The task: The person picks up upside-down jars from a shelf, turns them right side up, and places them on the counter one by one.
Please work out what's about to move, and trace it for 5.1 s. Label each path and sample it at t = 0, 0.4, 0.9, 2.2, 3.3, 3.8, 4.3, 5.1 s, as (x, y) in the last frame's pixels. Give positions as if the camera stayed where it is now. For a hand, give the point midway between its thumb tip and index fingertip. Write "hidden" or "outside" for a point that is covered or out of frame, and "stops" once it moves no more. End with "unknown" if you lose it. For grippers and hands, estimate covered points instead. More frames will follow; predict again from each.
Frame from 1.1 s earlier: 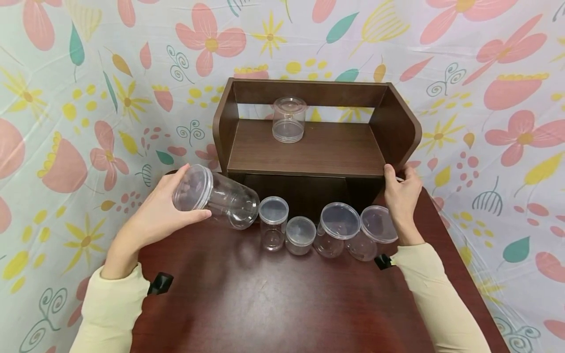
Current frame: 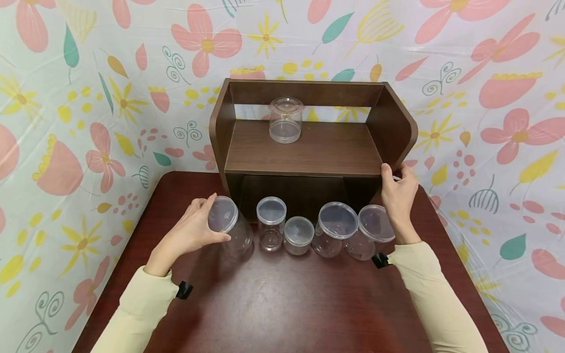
tall clear plastic jar with lid: (230, 227) (236, 229) (239, 230) stops
left hand: (230, 215) (239, 219) (245, 219) (249, 214) (279, 116) (286, 103) (293, 100) (296, 103)

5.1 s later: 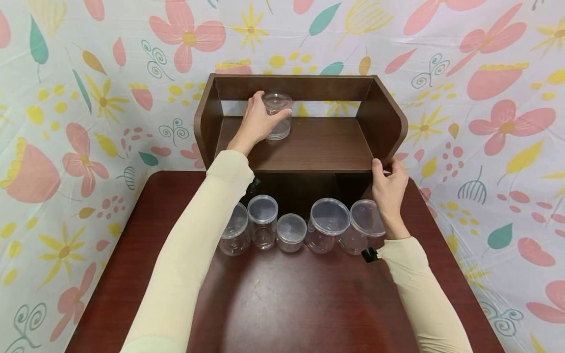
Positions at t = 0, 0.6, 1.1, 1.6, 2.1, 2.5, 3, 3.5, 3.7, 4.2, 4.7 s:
short clear plastic jar with lid: (276, 116) (278, 122) (270, 133) (263, 148) (256, 162) (259, 168) (272, 179) (290, 190) (295, 193) (305, 201) (310, 206)
left hand: (285, 99) (285, 102) (272, 113) (261, 130) (249, 145) (251, 152) (264, 163) (282, 173) (287, 176) (299, 186) (304, 193)
right hand: (386, 162) (386, 162) (386, 161) (386, 160) (385, 161) (386, 163) (390, 174) (369, 189) (354, 199) (331, 214) (326, 216)

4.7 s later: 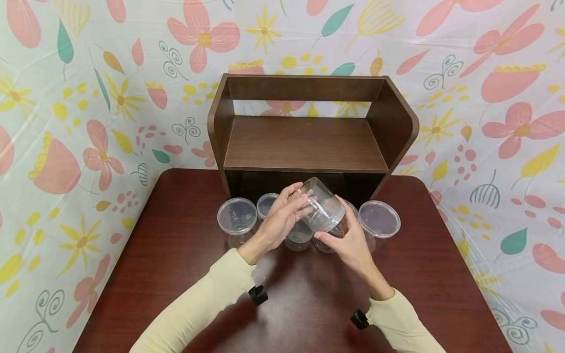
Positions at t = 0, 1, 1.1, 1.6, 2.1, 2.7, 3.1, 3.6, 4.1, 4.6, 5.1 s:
short clear plastic jar with lid: (319, 205) (326, 208) (329, 208) (355, 203) (389, 198) (449, 190) (472, 190) (459, 194) (435, 209) (421, 220) (410, 229)
left hand: (313, 191) (298, 187) (294, 185) (268, 179) (239, 174) (224, 163) (228, 154) (234, 151) stops
right hand: (335, 215) (345, 213) (347, 213) (374, 207) (412, 200) (477, 193) (503, 187) (482, 189) (452, 202) (433, 213) (422, 224)

